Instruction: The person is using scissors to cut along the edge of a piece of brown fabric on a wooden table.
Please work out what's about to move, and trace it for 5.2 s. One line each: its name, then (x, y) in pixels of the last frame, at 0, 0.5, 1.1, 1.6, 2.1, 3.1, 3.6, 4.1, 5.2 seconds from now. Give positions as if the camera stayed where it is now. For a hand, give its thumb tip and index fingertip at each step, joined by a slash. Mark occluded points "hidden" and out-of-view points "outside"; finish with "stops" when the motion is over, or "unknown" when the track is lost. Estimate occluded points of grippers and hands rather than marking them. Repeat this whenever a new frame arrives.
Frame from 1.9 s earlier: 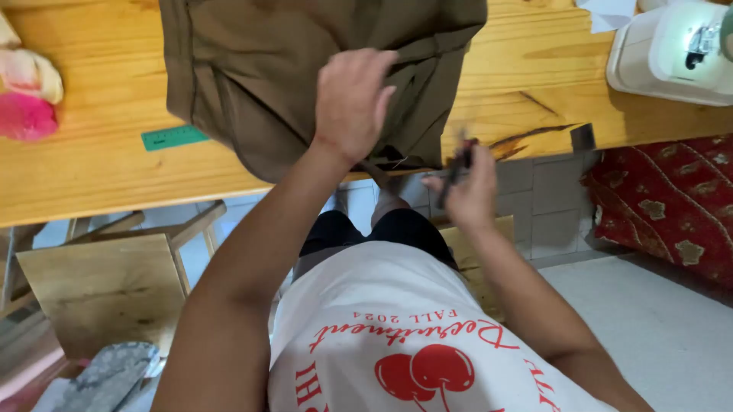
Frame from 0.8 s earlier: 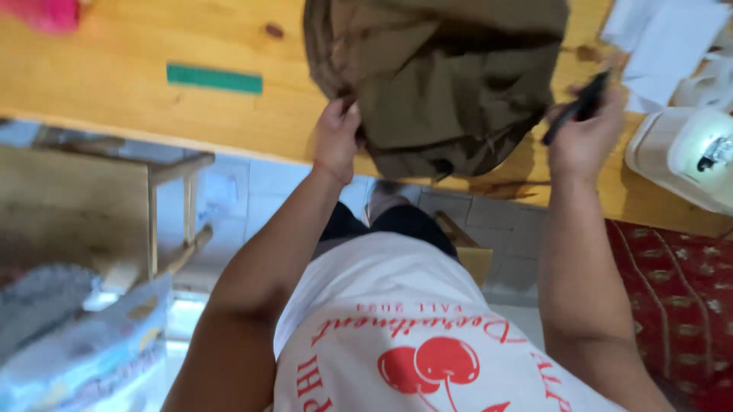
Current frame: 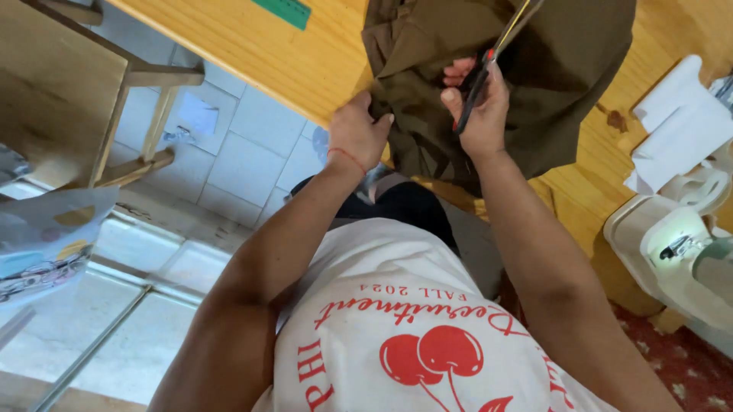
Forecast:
brown fabric: (504, 86) (505, 79) (502, 107) (489, 109) stops
black and red scissors: (489, 57) (479, 102) (471, 208) (457, 199) (443, 188) (443, 186) (445, 187) (443, 194) (446, 182)
left hand: (387, 118)/(370, 121) (385, 117)/(376, 129) (395, 148)/(396, 167) (397, 150)/(405, 158) (401, 149)/(411, 159) (405, 154)/(410, 171) (406, 153)/(415, 168) (394, 144)/(390, 169) (404, 147)/(402, 172)
right hand: (448, 87)/(459, 67) (448, 146)/(449, 119) (488, 247)/(481, 251) (465, 236)/(471, 246) (446, 229)/(452, 234) (445, 223)/(455, 235) (447, 225)/(458, 238) (442, 233)/(450, 243) (447, 222)/(455, 234)

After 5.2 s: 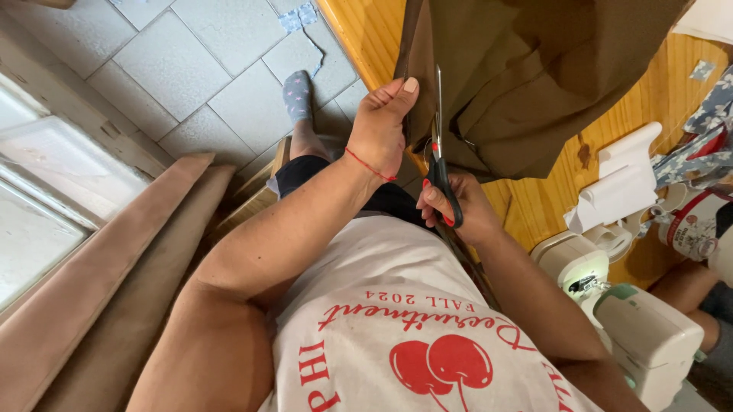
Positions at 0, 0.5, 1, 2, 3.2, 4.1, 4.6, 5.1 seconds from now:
black and red scissors: (436, 147) (434, 148) (437, 144) (439, 135) (445, 125) stops
left hand: (416, 81)/(403, 108) (409, 86)/(411, 95) (422, 63)/(430, 73) (412, 78)/(420, 78) (430, 57)/(437, 57) (428, 62)/(434, 56) (428, 63)/(440, 53) (428, 62)/(442, 52)
right hand: (423, 189)/(422, 208) (418, 188)/(422, 205) (424, 190)/(418, 204) (423, 176)/(423, 194) (431, 170)/(422, 181) (433, 170)/(422, 184) (427, 169)/(423, 187) (423, 169)/(424, 187)

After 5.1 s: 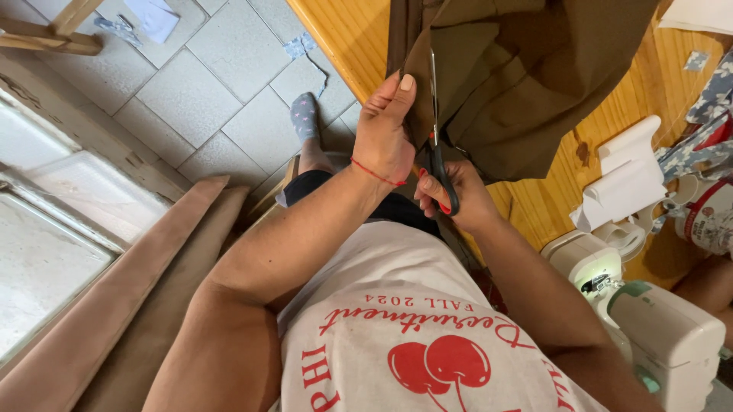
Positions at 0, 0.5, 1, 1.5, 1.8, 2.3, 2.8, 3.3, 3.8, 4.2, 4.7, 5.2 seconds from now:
brown fabric: (513, 78) (514, 84) (514, 83) (514, 84) (515, 83) (515, 82) (517, 81) (504, 52) (544, 45) (539, 60) (529, 78) (531, 91)
black and red scissors: (434, 138) (433, 154) (449, 159) (453, 154) (453, 152) (452, 153) (454, 167) (589, 100) (533, 47) outside (483, 177) (475, 190)
left hand: (411, 78)/(423, 67) (444, 51)/(437, 63) (434, 58)/(443, 62) (437, 62)/(445, 69) (439, 61)/(441, 80) (437, 61)/(448, 68) (436, 58)/(445, 66) (455, 21)/(440, 17) (425, 41)/(412, 36) (422, 62)/(400, 67) (415, 69)/(421, 84) (438, 85)/(445, 72)
right hand: (418, 178)/(421, 195) (421, 193)/(424, 212) (439, 206)/(430, 211) (445, 204)/(432, 208) (445, 200)/(435, 207) (436, 196)/(436, 207) (441, 212)/(442, 209) (536, 118)/(564, 122) unknown

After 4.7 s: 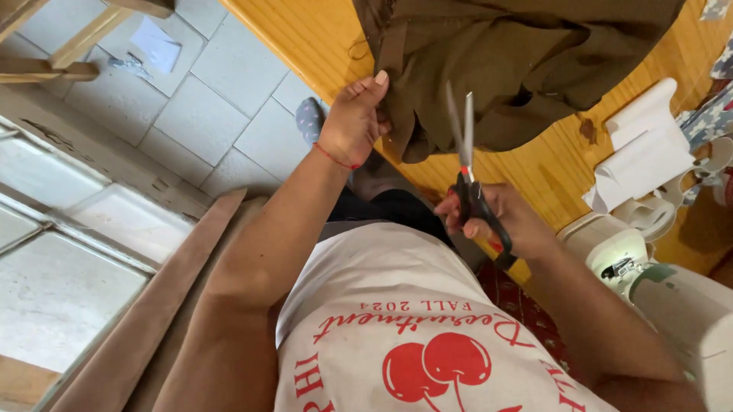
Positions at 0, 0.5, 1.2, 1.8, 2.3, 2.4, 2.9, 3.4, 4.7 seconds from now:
brown fabric: (504, 63) (507, 78) (512, 71) stops
black and red scissors: (466, 174) (465, 186) (453, 162) (444, 137) (444, 139) (444, 139) (444, 142) (442, 147) (447, 133)
left hand: (384, 71)/(393, 85) (409, 85)/(415, 69) (399, 82)/(395, 109) (403, 80)/(394, 109) (406, 81)/(395, 109) (407, 81)/(394, 110) (407, 83)/(400, 111) (410, 78)/(389, 93) (422, 72)/(408, 87)
right hand: (466, 228)/(447, 208) (465, 231)/(460, 236) (455, 208)/(459, 218) (446, 183)/(451, 192) (442, 184)/(450, 194) (442, 183)/(450, 195) (441, 184)/(449, 194) (437, 191)/(448, 205) (452, 183)/(445, 192)

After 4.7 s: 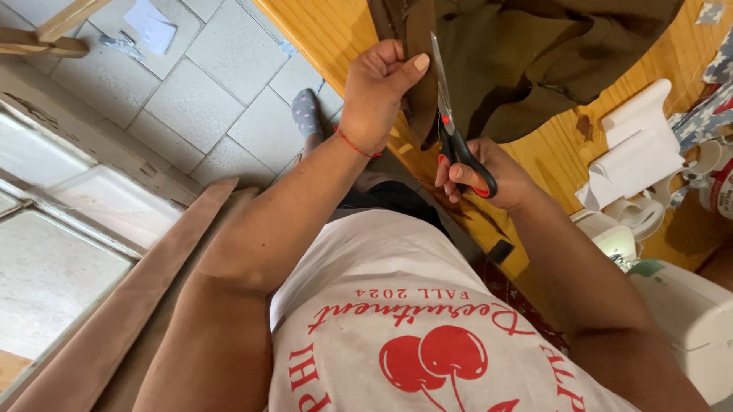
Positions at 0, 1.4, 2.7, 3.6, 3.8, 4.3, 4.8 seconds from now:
black and red scissors: (447, 121) (445, 128) (451, 136) stops
left hand: (426, 56)/(411, 72) (427, 71)/(391, 96) (444, 76)/(404, 96) (442, 81)/(398, 98) (442, 83)/(401, 99) (442, 85)/(395, 98) (442, 61)/(396, 83)
right hand: (451, 171)/(442, 182) (435, 173)/(436, 191) (445, 185)/(434, 196) (447, 187)/(441, 199) (444, 186)/(440, 202) (440, 185)/(438, 203) (438, 184)/(439, 201)

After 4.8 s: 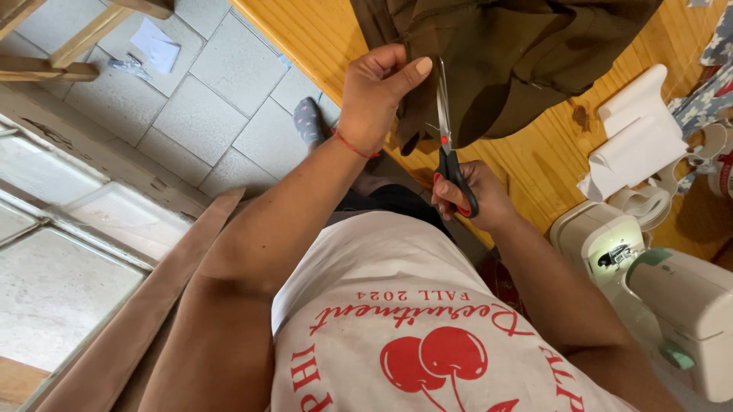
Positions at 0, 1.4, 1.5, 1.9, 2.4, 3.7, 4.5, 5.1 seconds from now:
left hand: (429, 62)/(386, 86) (434, 76)/(391, 102) (435, 79)/(389, 103) (437, 71)/(398, 96) (442, 74)/(399, 99) (444, 76)/(403, 103) (441, 64)/(432, 62) (433, 61)/(424, 71)
right hand: (434, 183)/(438, 200) (433, 189)/(435, 206) (433, 190)/(435, 207) (434, 190)/(436, 206) (442, 193)/(432, 200) (444, 191)/(436, 206) (435, 190)/(440, 208) (446, 202)/(434, 208)

